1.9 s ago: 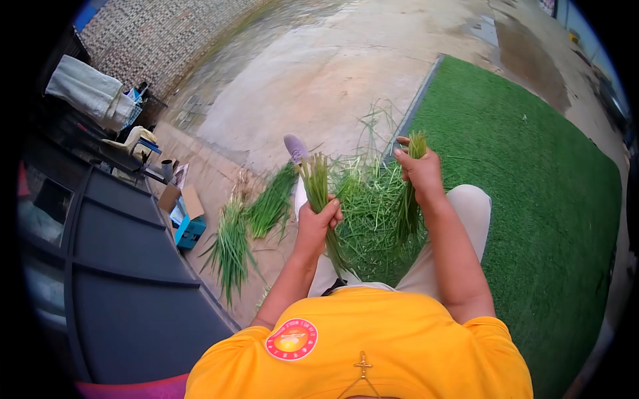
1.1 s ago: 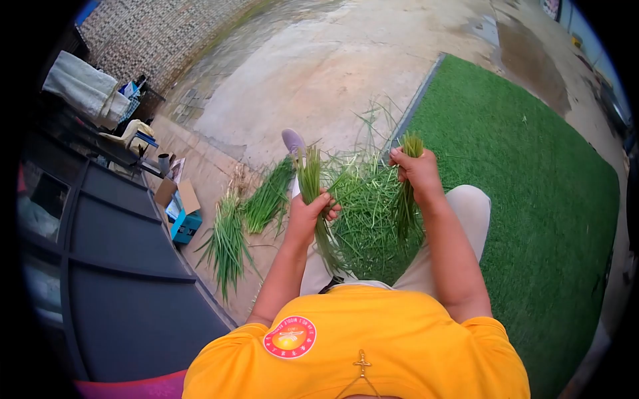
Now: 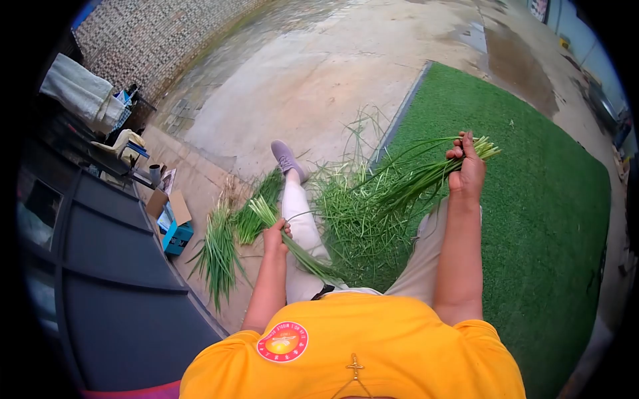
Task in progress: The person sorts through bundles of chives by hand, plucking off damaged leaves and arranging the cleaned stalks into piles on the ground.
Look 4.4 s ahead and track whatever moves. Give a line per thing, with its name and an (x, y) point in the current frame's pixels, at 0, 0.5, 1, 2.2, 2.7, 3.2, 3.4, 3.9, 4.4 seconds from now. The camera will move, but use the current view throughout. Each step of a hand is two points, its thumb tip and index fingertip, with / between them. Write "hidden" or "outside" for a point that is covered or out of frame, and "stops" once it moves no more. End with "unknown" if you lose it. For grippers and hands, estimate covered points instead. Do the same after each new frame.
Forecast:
thin bunch of green chives: (284, 237) (317, 222) (337, 216) (318, 212) (308, 212) (308, 213) (295, 212) (336, 210) (322, 207)
thick bunch of green chives: (434, 173) (407, 183) (377, 200) (377, 205) (390, 194) (406, 175) (436, 162) (373, 203) (380, 207)
left hand: (283, 218)/(283, 220) (324, 205)/(326, 203) (351, 204)/(349, 202) (330, 201)/(332, 194) (320, 204)/(322, 205) (310, 194)/(313, 194) (293, 194)/(299, 191) (346, 201)/(348, 197) (329, 194)/(334, 192)
right hand: (469, 134)/(462, 134) (421, 141)/(415, 142) (359, 173)/(362, 173) (351, 190)/(358, 187) (365, 171)/(369, 167) (437, 136)/(427, 138) (488, 138)/(480, 134) (357, 174)/(359, 176) (355, 180)/(359, 183)

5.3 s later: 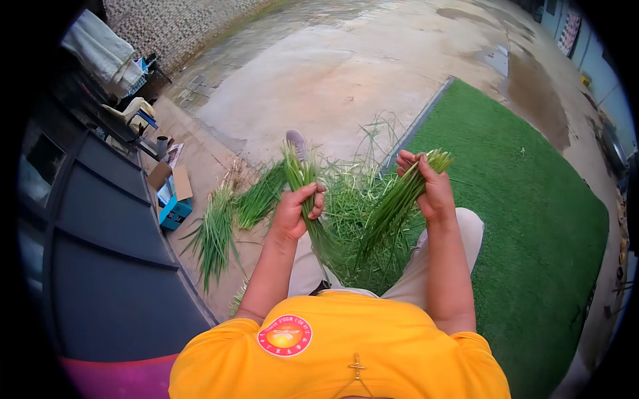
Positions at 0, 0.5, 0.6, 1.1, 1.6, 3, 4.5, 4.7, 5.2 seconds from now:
thin bunch of green chives: (307, 201) (342, 213) (342, 212) (345, 207) (301, 205) (360, 212) (342, 218) (302, 209) (302, 210)
thick bunch of green chives: (401, 197) (387, 206) (394, 202) (408, 201) (421, 191) (409, 199) (429, 191) (439, 196) (451, 206)
left hand: (311, 184)/(320, 189) (355, 207)/(359, 213) (354, 208)/(359, 212) (356, 201)/(361, 207) (314, 194)/(314, 197) (379, 215)/(378, 211) (357, 213)/(359, 214) (316, 195)/(317, 187) (314, 196)/(318, 191)
right hand: (420, 154)/(411, 155) (373, 176)/(373, 176) (389, 166)/(389, 167) (397, 167)/(399, 169) (447, 152)/(444, 152) (440, 154)/(438, 151) (481, 157)/(477, 155) (498, 166)/(493, 165) (505, 168)/(501, 166)

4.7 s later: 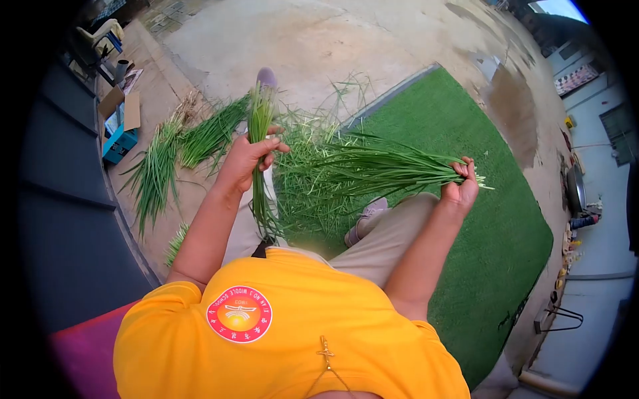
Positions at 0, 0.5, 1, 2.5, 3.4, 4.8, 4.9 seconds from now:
thin bunch of green chives: (258, 153) (258, 154) (257, 156) (302, 163) (302, 164) (282, 162) (284, 162)
thick bunch of green chives: (404, 172) (416, 184) (414, 181) (362, 170) (354, 177) (362, 168) (350, 173)
left hand: (277, 139)/(280, 132) (275, 141)/(279, 136) (273, 145)/(276, 140) (314, 154)/(318, 152) (319, 157)/(319, 154) (301, 158)/(300, 158) (302, 157)/(301, 157)
right hand: (473, 162)/(469, 159) (481, 166)/(478, 163) (487, 163)/(484, 160) (353, 134)/(354, 137) (343, 146)/(347, 149) (370, 126)/(364, 129) (348, 134)/(343, 136)

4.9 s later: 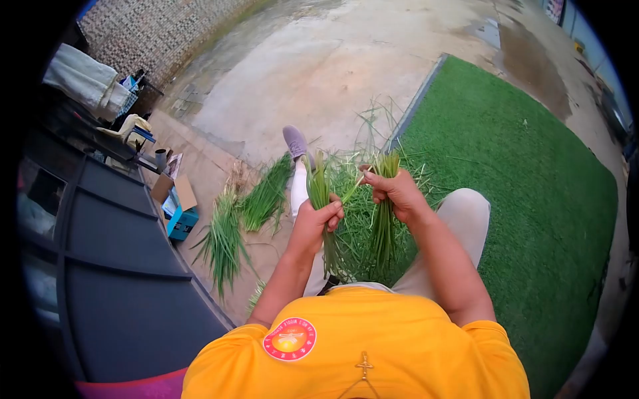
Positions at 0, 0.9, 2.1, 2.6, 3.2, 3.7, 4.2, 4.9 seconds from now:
thin bunch of green chives: (323, 211) (282, 209) (343, 210) (320, 207) (342, 221) (328, 221) (350, 216) (330, 207)
thick bunch of green chives: (385, 202) (434, 180) (392, 200) (407, 187) (398, 192) (406, 192) (397, 201) (401, 190)
left hand: (338, 203)/(338, 202) (287, 193)/(286, 186) (356, 200)/(357, 195) (335, 200)/(335, 194) (352, 207)/(354, 202) (339, 207)/(345, 200) (359, 219)/(368, 205) (338, 200)/(345, 195)
right hand: (370, 168)/(368, 171) (465, 132)/(463, 133) (376, 174)/(377, 175) (414, 142)/(412, 147) (404, 145)/(405, 150) (431, 137)/(426, 142) (372, 177)/(374, 173) (391, 156)/(396, 159)

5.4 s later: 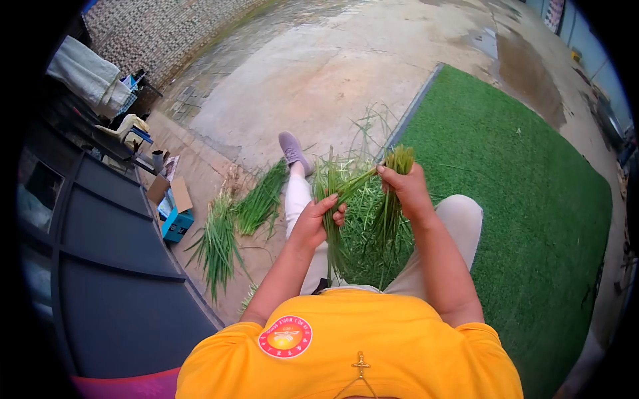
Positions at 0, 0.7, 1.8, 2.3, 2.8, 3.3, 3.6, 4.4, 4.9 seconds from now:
thin bunch of green chives: (329, 211) (319, 216) (352, 199) (344, 197) (304, 186) (339, 202) (335, 203) (344, 204) (315, 209)
thick bunch of green chives: (392, 197) (410, 196) (389, 211) (388, 213) (390, 214) (408, 206) (401, 205) (392, 206) (418, 197)
left hand: (332, 196)/(339, 195) (320, 197)/(321, 197) (375, 199)/(370, 194) (363, 197)/(361, 193) (322, 169)/(319, 165) (357, 198)/(356, 196) (354, 197)/(355, 198) (358, 201)/(362, 197) (329, 195)/(335, 198)
right hand: (381, 169)/(384, 170) (410, 157)/(413, 159) (378, 185)/(381, 177) (374, 193)/(376, 176) (378, 193)/(379, 180) (390, 183)/(392, 175) (380, 181)/(381, 176) (378, 172)/(378, 170) (427, 151)/(427, 155)

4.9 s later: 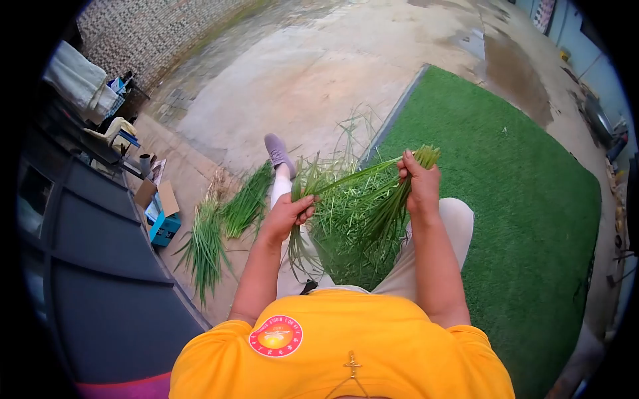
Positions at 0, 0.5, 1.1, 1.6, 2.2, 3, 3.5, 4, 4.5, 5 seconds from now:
thin bunch of green chives: (297, 211) (232, 228) (330, 192) (335, 185) (341, 202) (251, 218) (256, 221) (339, 197) (320, 200) (323, 197)
thick bunch of green chives: (399, 198) (405, 190) (379, 196) (376, 193) (383, 200) (412, 187) (392, 186) (377, 198) (377, 203) (373, 207)
left hand: (310, 197)/(316, 200) (226, 207)/(229, 208) (351, 193)/(348, 178) (354, 187)/(352, 180) (354, 199)/(358, 203) (263, 199)/(265, 205) (252, 193)/(254, 200) (358, 198)/(355, 192) (338, 192)/(335, 194) (342, 196)/(337, 193)
right hand: (408, 151)/(408, 155) (432, 148)/(433, 152) (383, 157)/(384, 163) (376, 158)/(378, 159) (364, 171)/(365, 169) (439, 147)/(439, 150) (421, 145)/(421, 150) (378, 158)/(382, 163) (364, 173)/(366, 168) (360, 181)/(363, 175)

